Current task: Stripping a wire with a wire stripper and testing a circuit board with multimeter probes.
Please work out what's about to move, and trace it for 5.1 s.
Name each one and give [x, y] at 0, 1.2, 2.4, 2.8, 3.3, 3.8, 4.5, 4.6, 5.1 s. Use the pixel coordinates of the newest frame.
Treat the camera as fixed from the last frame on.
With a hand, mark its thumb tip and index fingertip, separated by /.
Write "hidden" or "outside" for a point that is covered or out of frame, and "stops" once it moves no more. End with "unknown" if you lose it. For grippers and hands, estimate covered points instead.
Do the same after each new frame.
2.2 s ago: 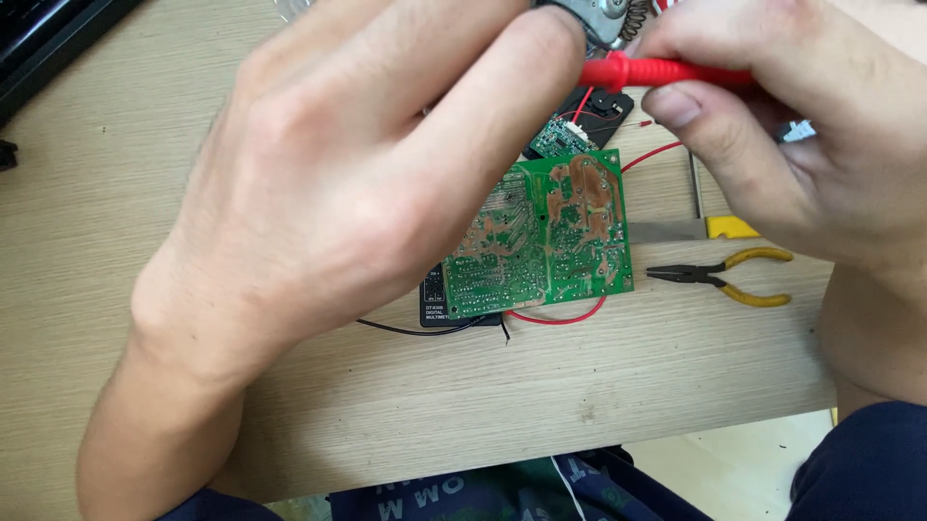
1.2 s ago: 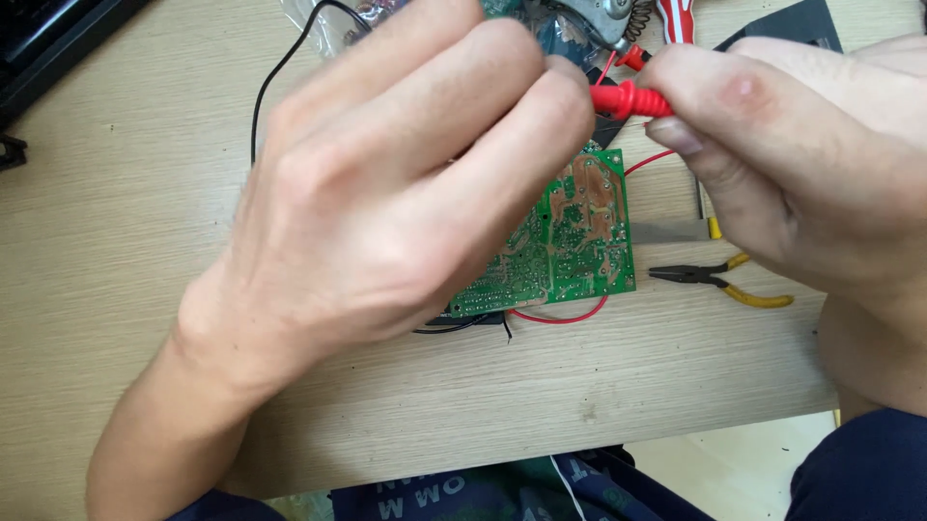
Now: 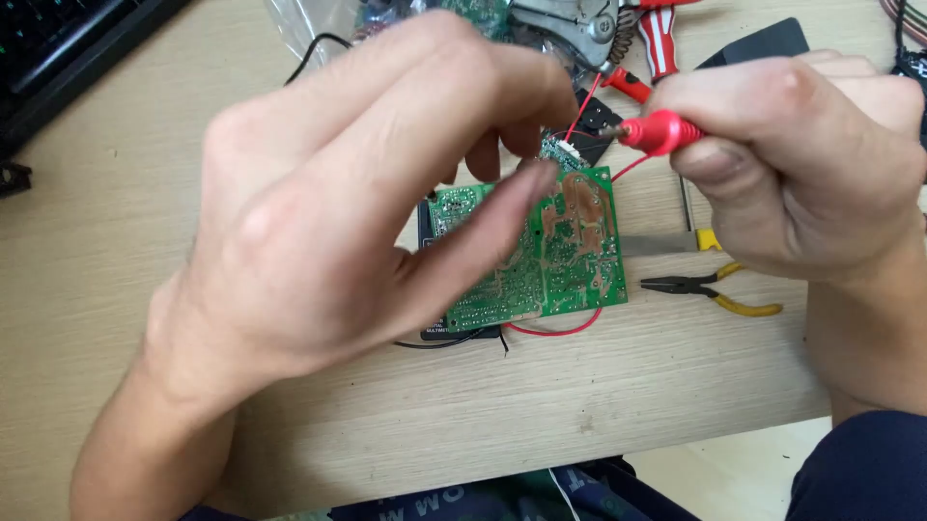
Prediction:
red multimeter probe: [678, 133] [625, 171] [640, 125] [586, 116] [581, 118] [564, 201] [592, 160] [589, 197] [598, 158]
large green circuit board: [529, 250] [529, 250] [529, 250] [498, 248] [488, 249] [493, 251] [517, 256] stops
left hand: [524, 134]/[509, 149] [536, 165]/[560, 159] [524, 230]/[463, 248] [459, 228]/[429, 265] [457, 229]/[424, 264] stops
right hand: [693, 145]/[650, 126] [631, 187]/[627, 153] [642, 114]/[629, 183] [567, 112]/[595, 194] [552, 118]/[590, 197] [498, 162]/[538, 234] [542, 154]/[550, 222] [527, 195]/[533, 241] [568, 160]/[558, 224]

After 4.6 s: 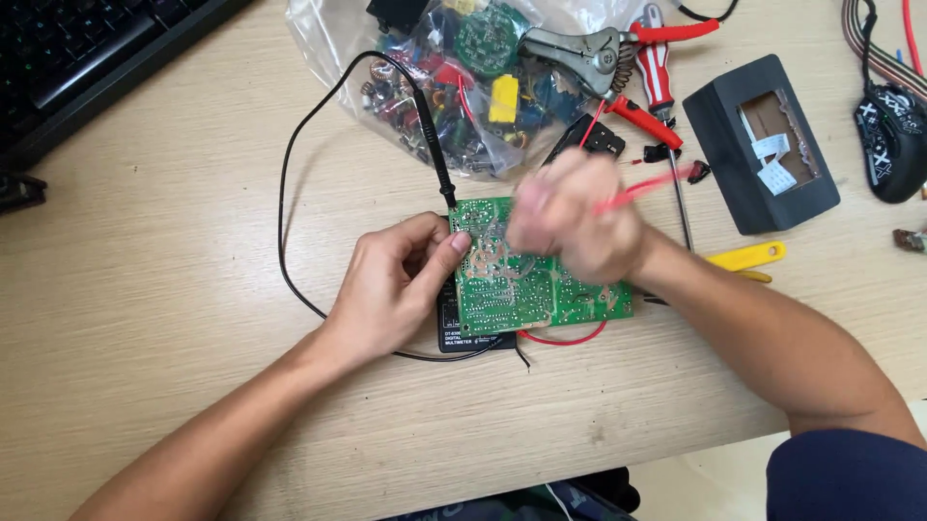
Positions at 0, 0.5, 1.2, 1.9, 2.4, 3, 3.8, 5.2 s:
red multimeter probe: [597, 208] [606, 172] [587, 209] [596, 202] [597, 187] [595, 197] [562, 159] [568, 184]
left hand: [464, 238]/[433, 273] [464, 238]/[432, 276] [461, 238]/[430, 276] [461, 245]/[434, 279] [462, 245]/[432, 281] [464, 241]/[433, 277] [464, 241]/[434, 272] [448, 232]/[407, 278]
right hand: [539, 207]/[543, 251] [581, 174]/[566, 234] [566, 187]/[564, 231] [509, 205]/[563, 247] [583, 214]/[547, 249] [550, 167]/[568, 220] [552, 113]/[582, 157] [530, 161]/[532, 170]

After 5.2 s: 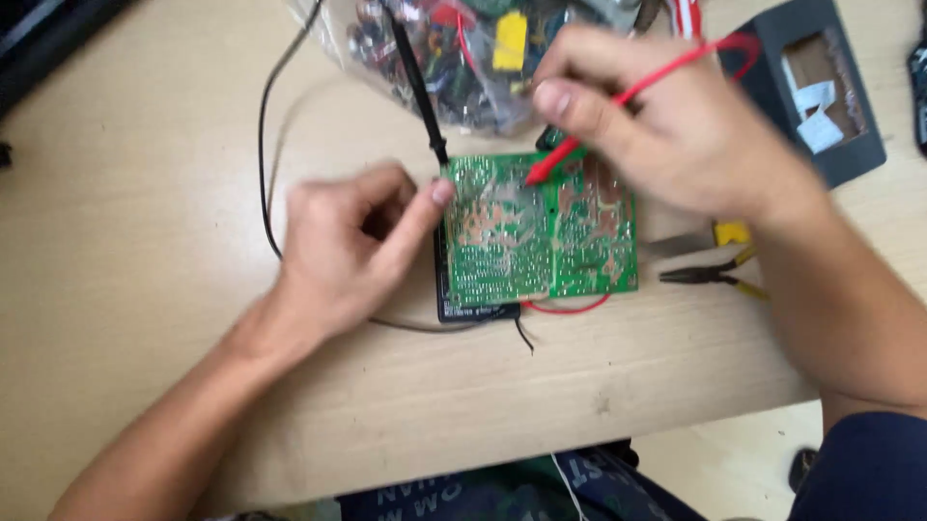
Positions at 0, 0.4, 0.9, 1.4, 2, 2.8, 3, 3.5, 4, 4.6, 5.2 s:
red multimeter probe: [582, 136] [584, 146] [650, 185] [645, 200] [653, 167] [676, 173] [678, 174] [690, 164] [690, 157] [700, 152] [679, 159]
black multimeter probe: [417, 87] [417, 87] [417, 87] [417, 87] [417, 87] [422, 98] [413, 83] [390, 95] [379, 121] [375, 126] [380, 178]
left hand: [448, 192]/[403, 243] [510, 240]/[490, 189] [572, 265]/[570, 228] [602, 273]/[601, 227] [572, 249]/[561, 222] [455, 138]/[427, 166] [450, 118]/[445, 156] [437, 136]/[441, 129] [435, 162]/[427, 153] [433, 158]/[423, 150] [433, 185]/[419, 172]
right hand: [539, 107]/[542, 120] [580, 137]/[564, 135] [681, 134]/[629, 170] [675, 122]/[617, 203] [719, 106]/[654, 146] [627, 172]/[638, 163] [628, 173]/[637, 162] [643, 161]/[653, 152] [639, 166]/[656, 145] [649, 157]/[662, 144] [623, 173]/[632, 151]

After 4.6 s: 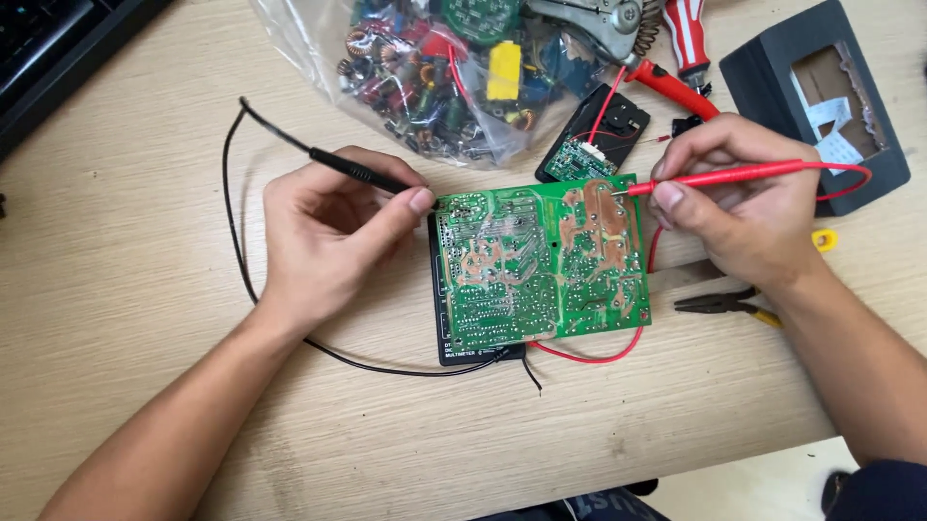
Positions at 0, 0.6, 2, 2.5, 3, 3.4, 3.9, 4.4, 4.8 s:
red multimeter probe: [710, 178] [688, 187] [683, 211] [689, 218] [693, 215] [694, 212] [692, 210] [686, 202] [680, 199]
black multimeter probe: [366, 174] [371, 227] [328, 208] stops
left hand: [429, 198]/[419, 190] [430, 225]/[416, 212] [396, 187]/[367, 239] [396, 189]/[370, 238] stops
right hand: [656, 185]/[669, 170] [630, 202]/[638, 180] [627, 214]/[636, 205] [633, 216]/[642, 203] [638, 223]/[649, 208] [639, 222]/[650, 208] [637, 220]/[644, 207] [634, 218]/[644, 207] [634, 207]/[639, 192]

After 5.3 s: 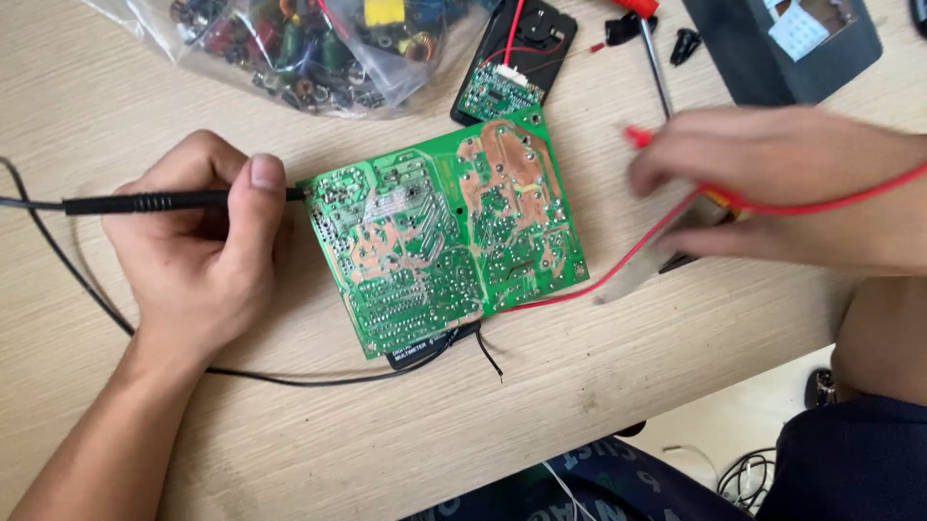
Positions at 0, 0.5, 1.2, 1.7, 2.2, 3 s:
red multimeter probe: [695, 174] [660, 105] [608, 175] [598, 176] [602, 153] [594, 160]
black multimeter probe: [174, 201] [195, 160] [217, 152] [217, 134] [193, 164] [202, 169]
yellow-handled knife: [681, 232] [711, 200] stops
yellow-handled needle-nose pliers: [710, 234] [733, 236] stops
left hand: [265, 155]/[246, 227] [310, 172]/[291, 226] [333, 183]/[306, 244] [329, 179]/[271, 251] [320, 183]/[268, 260] [321, 183]/[293, 268]
right hand: [673, 244]/[647, 197] [585, 203]/[572, 83] [562, 211]/[542, 173] [558, 196]/[550, 174] [567, 169]/[564, 144] [565, 176]/[548, 152]

